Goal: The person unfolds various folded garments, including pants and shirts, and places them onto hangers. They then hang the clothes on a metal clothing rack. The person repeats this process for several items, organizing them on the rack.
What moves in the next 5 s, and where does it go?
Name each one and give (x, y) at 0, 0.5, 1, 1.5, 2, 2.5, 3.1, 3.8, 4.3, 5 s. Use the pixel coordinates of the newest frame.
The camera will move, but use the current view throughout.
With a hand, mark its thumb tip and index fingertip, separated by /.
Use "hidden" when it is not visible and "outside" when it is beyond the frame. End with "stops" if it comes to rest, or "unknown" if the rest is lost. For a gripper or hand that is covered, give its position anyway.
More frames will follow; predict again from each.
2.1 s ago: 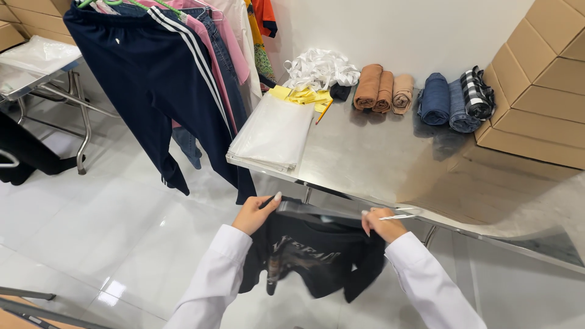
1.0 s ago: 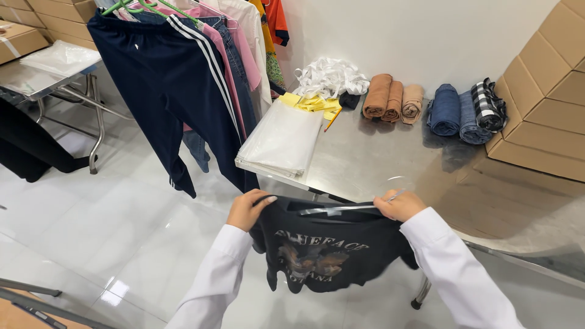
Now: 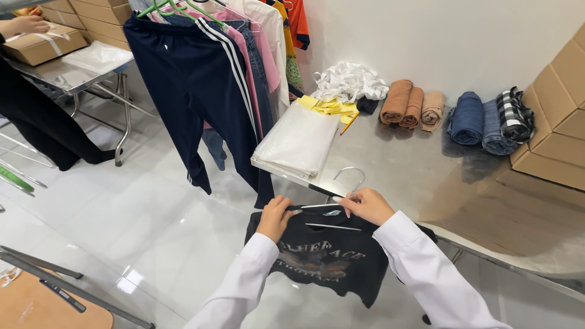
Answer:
black graphic T-shirt: (324, 254) (304, 242) (299, 247) (286, 245) (255, 204) (224, 135) (220, 121) (207, 141) stops
silver wire hanger: (336, 206) (311, 194) (302, 195) (287, 189) (240, 129) (203, 49) (182, 34) (181, 46) stops
left hand: (292, 212)/(292, 209) (262, 198)/(260, 196) (255, 204)/(252, 202) (238, 197)/(237, 195) (202, 139)/(205, 140) (179, 78)/(184, 79) (168, 72)/(175, 74) (218, 87)/(224, 88) (314, 102)/(318, 107) (381, 124)/(385, 129)
right hand: (339, 201)/(347, 214) (375, 207)/(372, 203) (372, 193)/(368, 193) (334, 196)/(340, 201) (289, 145)/(294, 155) (244, 75)/(248, 86) (223, 55)/(225, 63) (297, 77)/(295, 78) (440, 150)/(439, 148) (454, 172)/(452, 172)

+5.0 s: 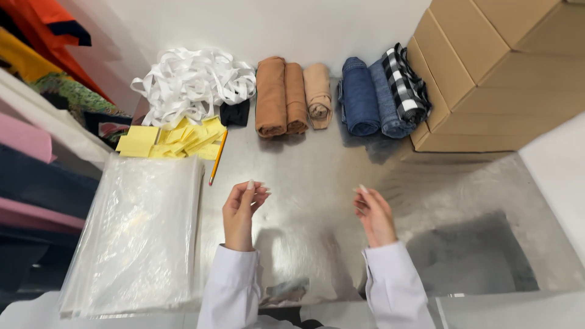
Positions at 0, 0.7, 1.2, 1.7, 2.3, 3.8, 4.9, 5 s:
tan short-sleeved top: (317, 94) (320, 91) (326, 134) (307, 221) (278, 299) outside outside outside
left hand: (251, 183)/(260, 184) (250, 153)/(258, 157) (271, 167)/(278, 169) (300, 220)/(288, 218) (257, 277)/(249, 261) outside outside outside
right hand: (363, 191)/(360, 189) (315, 112)/(342, 104) (330, 154)/(348, 152) (331, 235)/(323, 236) (302, 283)/(314, 241) outside outside outside

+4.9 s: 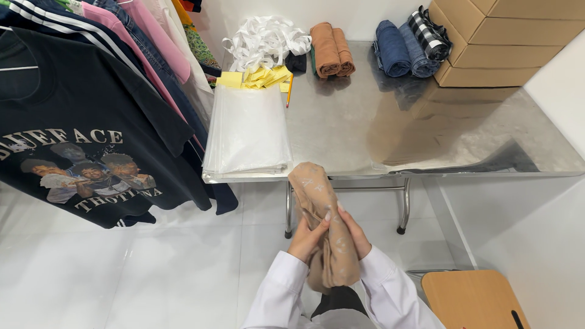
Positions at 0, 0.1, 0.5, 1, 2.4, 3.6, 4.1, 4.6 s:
tan short-sleeved top: (324, 227) (324, 226) (317, 229) (310, 227) (306, 251) (326, 286) outside outside
left hand: (340, 212)/(328, 206) (344, 215)/(332, 210) (315, 206)/(318, 207) (303, 208)/(303, 204) (312, 217)/(306, 214) (243, 270)/(238, 265) outside outside
right hand: (334, 201)/(317, 206) (335, 204)/(316, 213) (319, 212)/(321, 212) (312, 238)/(337, 194) (317, 236)/(317, 224) (372, 229)/(377, 228) (303, 241)/(302, 242) (59, 310)/(48, 293)

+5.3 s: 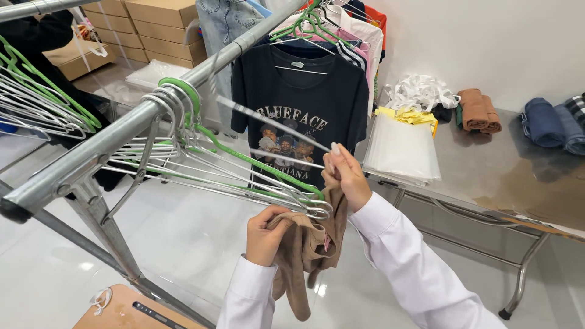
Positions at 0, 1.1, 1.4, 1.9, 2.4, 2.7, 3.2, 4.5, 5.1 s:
tan short-sleeved top: (306, 247) (468, 305) (463, 311) (434, 307) (447, 296) (462, 297) (442, 300) (472, 297) (473, 296)
silver wire hanger: (265, 133) (412, 187) (464, 254) (506, 232) (544, 230) (559, 221) (477, 263) (509, 257) (491, 251)
left hand: (296, 216)/(292, 216) (437, 210)/(435, 238) (448, 245)/(435, 264) (413, 269)/(394, 261) (409, 253)/(404, 254) (432, 255)/(428, 254) (403, 238)/(405, 241) (420, 259)/(418, 255) (412, 251)/(404, 250)
right hand: (337, 148)/(335, 167) (493, 257)/(476, 265) (485, 263)/(466, 264) (526, 232)/(507, 241) (567, 250)/(532, 250) (572, 250)/(540, 256) (469, 259)/(477, 278) (507, 233)/(495, 256) (482, 230)/(482, 260)

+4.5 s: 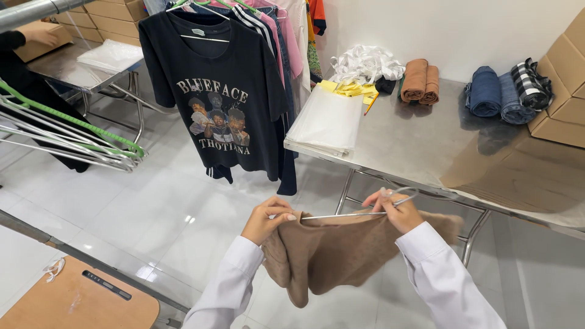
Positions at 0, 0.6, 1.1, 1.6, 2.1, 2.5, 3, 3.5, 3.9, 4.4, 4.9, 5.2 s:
tan short-sleeved top: (338, 251) (342, 251) (325, 246) (306, 240) (321, 240) (309, 245) (298, 233) (261, 168) (233, 125) (220, 87) (192, 70) (201, 80)
silver wire hanger: (370, 212) (352, 206) (329, 200) (307, 190) (317, 206) (317, 201) (291, 183) (256, 120) (222, 76) (205, 25) (175, 4) (180, 14)
left hand: (294, 216)/(295, 213) (297, 211)/(292, 211) (281, 206)/(280, 204) (258, 200)/(257, 198) (270, 215)/(270, 211) (269, 205)/(270, 204) (269, 191)/(269, 191) (241, 136)/(242, 137) (205, 95)/(208, 89) (187, 82)/(194, 83) (188, 76)/(194, 77) (196, 79)/(202, 82)
right hand: (380, 190)/(372, 214) (353, 187)/(353, 216) (374, 214)/(365, 205) (393, 213)/(389, 201) (415, 213)/(413, 211) (402, 218)/(400, 213) (372, 195)/(367, 189) (326, 152)/(325, 147) (294, 117)/(303, 126) (275, 74)/(272, 77) (249, 53)/(247, 61) (250, 51)/(252, 60)

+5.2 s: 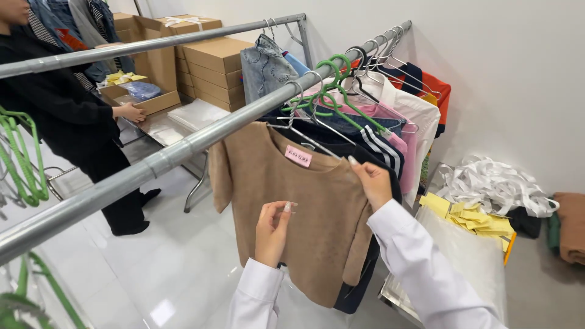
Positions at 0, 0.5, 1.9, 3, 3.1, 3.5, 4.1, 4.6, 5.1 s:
tan short-sleeved top: (297, 210) (382, 270) stops
left hand: (290, 205)/(294, 205) (300, 250)/(305, 245) outside outside (584, 270)/outside (569, 270)/(574, 276) (572, 292)/(561, 292) outside outside
right hand: (354, 163)/(356, 173) (414, 226)/(423, 220) outside (573, 267)/(583, 278) (570, 271)/(574, 279) (583, 269)/(575, 277) outside outside outside

